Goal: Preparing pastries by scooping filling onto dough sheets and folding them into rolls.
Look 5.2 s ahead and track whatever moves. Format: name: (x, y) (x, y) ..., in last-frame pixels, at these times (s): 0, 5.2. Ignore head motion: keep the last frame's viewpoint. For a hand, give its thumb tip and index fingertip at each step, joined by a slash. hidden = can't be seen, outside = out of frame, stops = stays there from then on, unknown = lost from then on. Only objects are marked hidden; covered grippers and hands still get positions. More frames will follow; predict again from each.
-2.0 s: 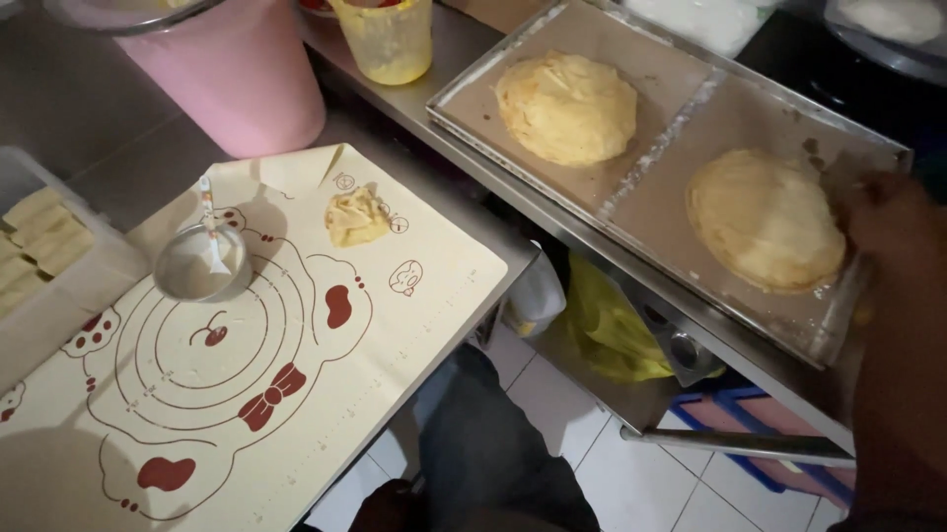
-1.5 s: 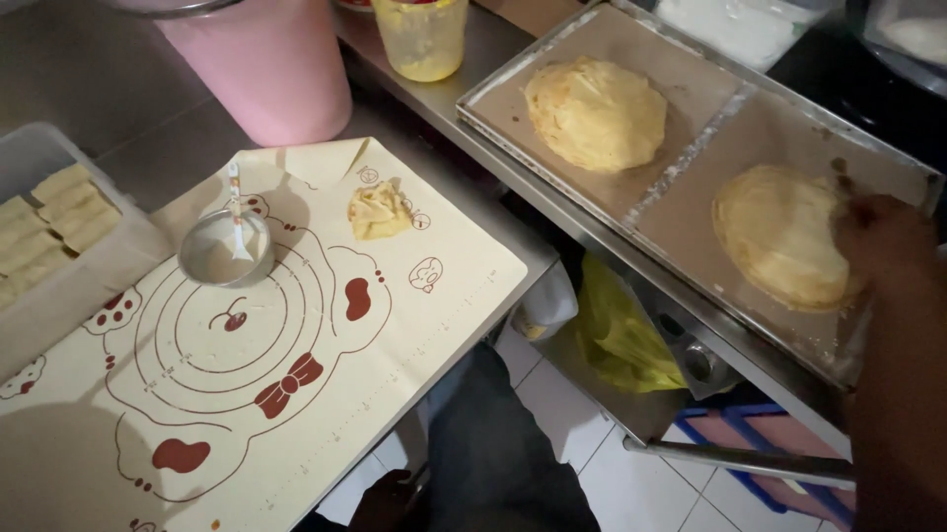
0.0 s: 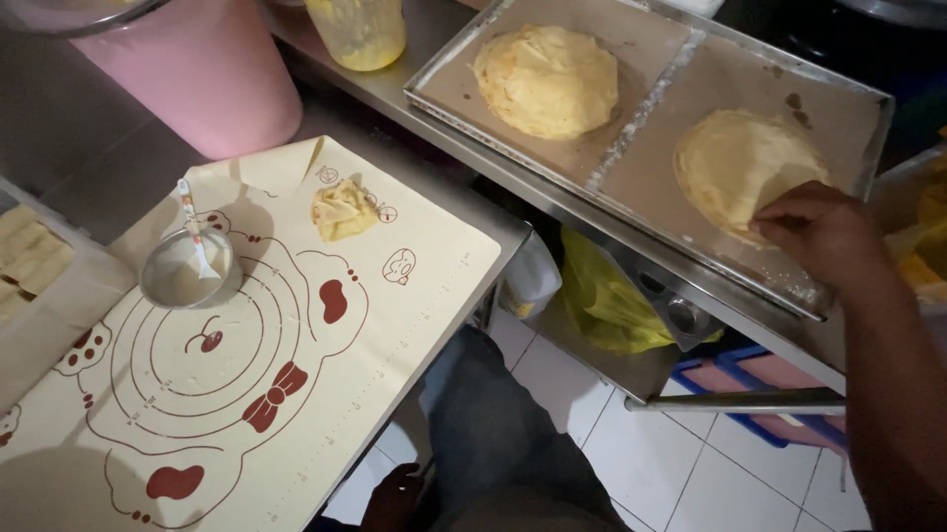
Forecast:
thin round yellow dough sheet: (749, 173) (879, 51)
right hand: (760, 233)/(762, 221) outside

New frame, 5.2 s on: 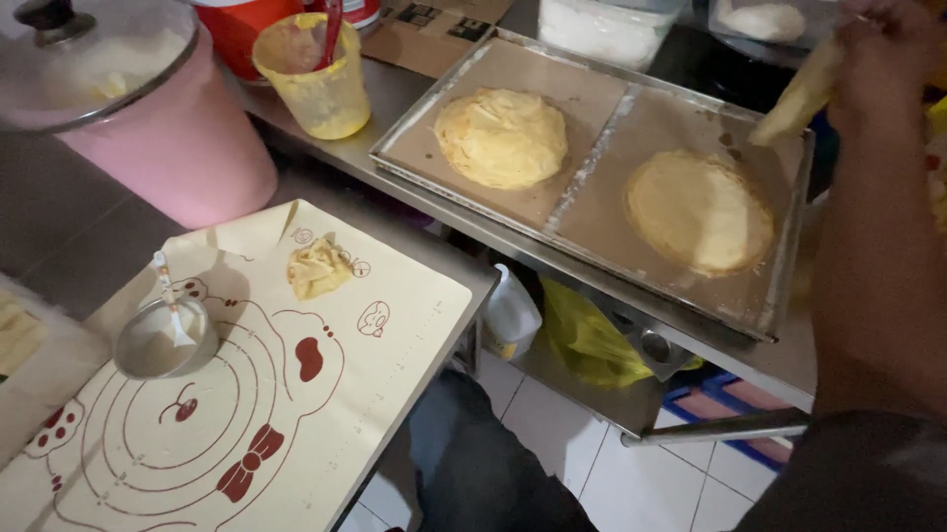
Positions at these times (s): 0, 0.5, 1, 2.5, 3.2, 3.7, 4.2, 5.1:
thin round yellow dough sheet: (799, 95) (419, 347) (358, 510) (339, 526) outside (248, 523) (256, 515) (263, 496)
right hand: (847, 21)/(852, 10) (436, 278)/(425, 254) (379, 457)/(361, 438) (377, 500)/(340, 493) (297, 500)/(320, 518) (276, 458)/(279, 472) (282, 428)/(275, 432) (310, 399)/(287, 395)

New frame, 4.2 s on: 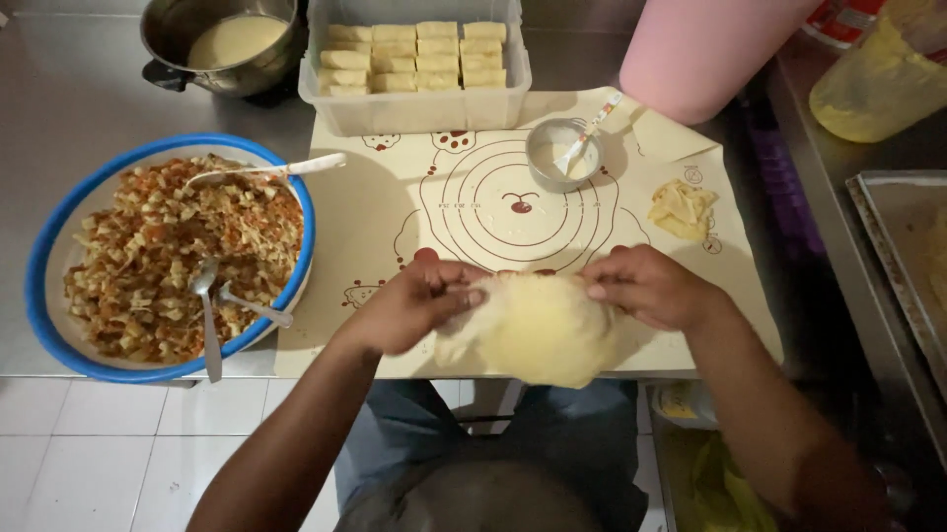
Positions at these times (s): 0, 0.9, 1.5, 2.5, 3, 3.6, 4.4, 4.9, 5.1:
thin round yellow dough sheet: (536, 325) (514, 310) (510, 308) (484, 279) (484, 279) (505, 312) (508, 312) (510, 313) (512, 305)
left hand: (480, 298)/(497, 289) (444, 276)/(453, 256) (475, 352)/(475, 353) unknown
right hand: (587, 293)/(574, 288) (586, 288)/(579, 268) (536, 370)/(536, 367) unknown

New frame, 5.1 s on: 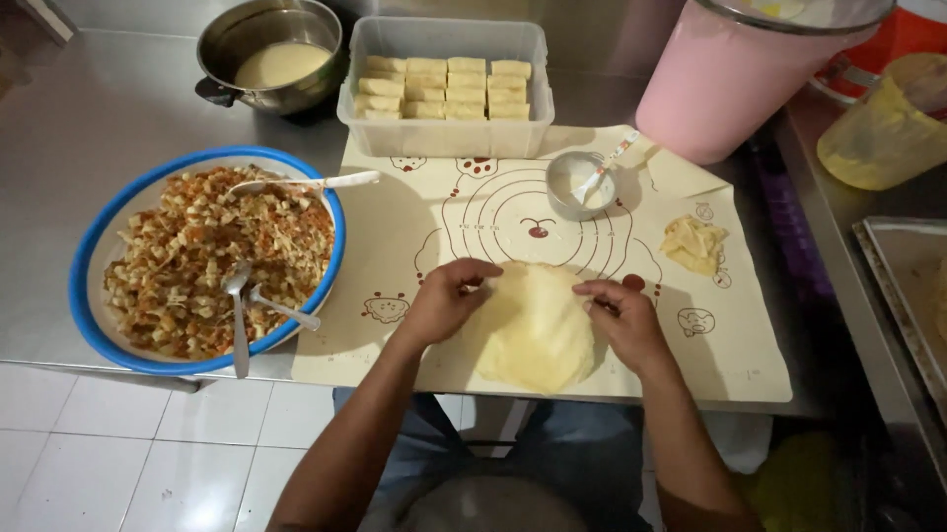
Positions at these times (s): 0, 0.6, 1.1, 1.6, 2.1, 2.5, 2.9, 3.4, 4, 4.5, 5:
thin round yellow dough sheet: (533, 327) (528, 333) (528, 322) (534, 318) (533, 317) (523, 307) (524, 306) stops
left hand: (487, 292)/(499, 270) (489, 321)/(496, 291) (539, 386)/(539, 381) (539, 378)/(537, 379) (502, 375)/(506, 362) (503, 380)/(510, 356) (499, 350)/(507, 339) (506, 362)/(515, 338) (505, 353)/(511, 347) (511, 362)/(515, 355) (513, 369)/(513, 367)
right hand: (589, 306)/(576, 287) (585, 340)/(577, 321) (568, 377)/(558, 373) (570, 375)/(562, 370) (539, 394)/(544, 378) (538, 361)/(537, 358) (548, 352)/(538, 340) (541, 349)/(536, 348) (539, 357)/(536, 358) (540, 363)/(534, 363) (541, 368)/(536, 368)

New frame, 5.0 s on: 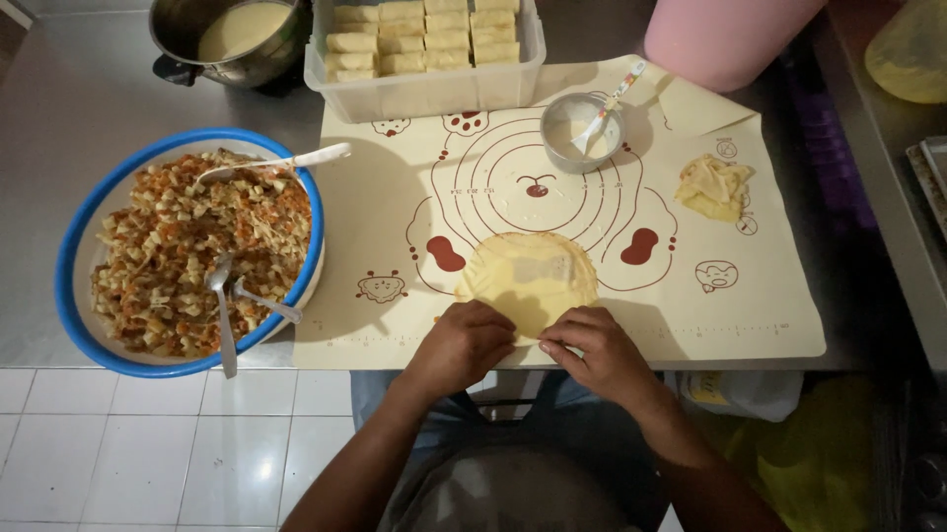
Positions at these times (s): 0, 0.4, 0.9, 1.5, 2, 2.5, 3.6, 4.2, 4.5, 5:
thin round yellow dough sheet: (525, 284) (527, 286) (530, 298) (527, 306) stops
metal spoon: (223, 313) (223, 313) (223, 313) (223, 313) (223, 313) (223, 313) (189, 291) (186, 294) (162, 290) (161, 295)
metal fork: (266, 301) (266, 301) (266, 301) (266, 301) (266, 301) (266, 301) (303, 251) (294, 256) (265, 267) (295, 220)
left hand: (514, 344)/(513, 342) (512, 349)/(516, 342) (507, 376)/(515, 364) (498, 343)/(473, 289) (496, 358)/(475, 298) (283, 390)/(275, 347) (187, 291)/(185, 272) (186, 294)/(183, 278) (162, 294)/(156, 284) (155, 297)/(146, 285)
right hand: (543, 341)/(538, 341) (543, 349)/(538, 344) (553, 371)/(548, 367) (531, 339)/(565, 268) (540, 336)/(563, 271) (352, 359)/(307, 314) (307, 241)/(312, 242) (305, 238)/(313, 241) (279, 262)/(275, 260) (304, 218)/(313, 220)

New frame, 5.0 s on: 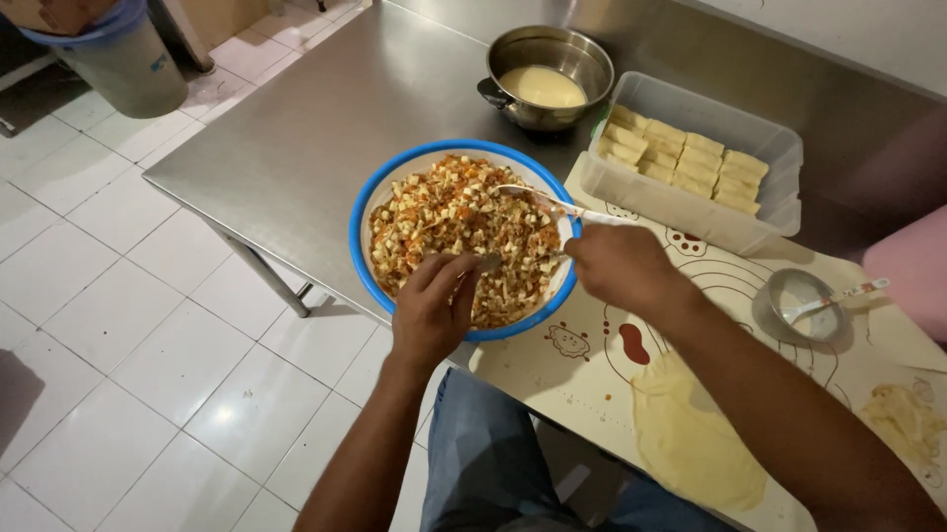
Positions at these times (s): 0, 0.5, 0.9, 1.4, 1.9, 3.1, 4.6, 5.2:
metal spoon: (473, 267) (466, 267) (432, 245) (362, 258) (566, 336) (758, 489) (757, 481) (693, 458)
metal fork: (556, 256) (531, 297) (508, 309) (541, 286) (728, 418) (751, 470) (762, 460) (765, 478)
left hand: (472, 268)/(480, 257) (459, 264)/(462, 252) (417, 261)/(414, 253) (339, 285)/(328, 284) (552, 347)/(537, 343) outside/(779, 525) outside/(775, 508) (686, 473)/(714, 475)
right hand: (577, 261)/(570, 263) (548, 301)/(549, 304) (515, 308)/(505, 309) (575, 292)/(559, 286) (757, 442)/(744, 423) (766, 486)/(754, 464) (785, 486)/(777, 466) (787, 507)/(780, 487)

